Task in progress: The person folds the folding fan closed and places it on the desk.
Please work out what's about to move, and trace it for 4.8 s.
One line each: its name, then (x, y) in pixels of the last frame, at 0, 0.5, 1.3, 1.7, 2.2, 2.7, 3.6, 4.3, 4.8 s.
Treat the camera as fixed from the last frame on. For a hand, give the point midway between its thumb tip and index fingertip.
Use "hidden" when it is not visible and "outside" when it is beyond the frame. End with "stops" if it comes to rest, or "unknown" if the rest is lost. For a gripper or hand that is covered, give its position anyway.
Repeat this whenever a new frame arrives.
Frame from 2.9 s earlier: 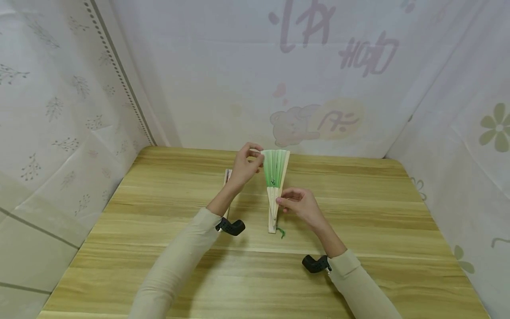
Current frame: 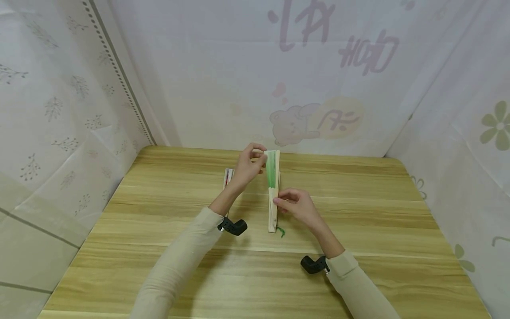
green folding fan with bamboo ribs: (273, 187) (273, 188) (272, 189) (272, 189) (274, 187) (281, 185) (293, 192) (305, 196) (313, 199)
left hand: (260, 154) (260, 155) (259, 155) (261, 154) (259, 152) (271, 176) (282, 196) (295, 200) (304, 205)
right hand: (269, 201) (268, 201) (268, 201) (269, 199) (268, 198) (275, 196) (290, 199) (302, 203) (311, 206)

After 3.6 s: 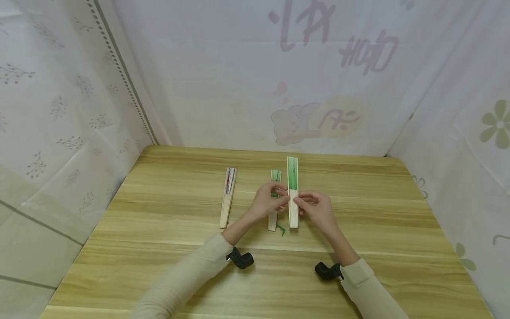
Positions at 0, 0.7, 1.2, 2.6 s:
green folding fan with bamboo ribs: (293, 191) (305, 195) (314, 199) (318, 202)
left hand: (282, 195) (295, 199) (305, 204) (310, 208)
right hand: (290, 198) (302, 202) (312, 205) (317, 209)

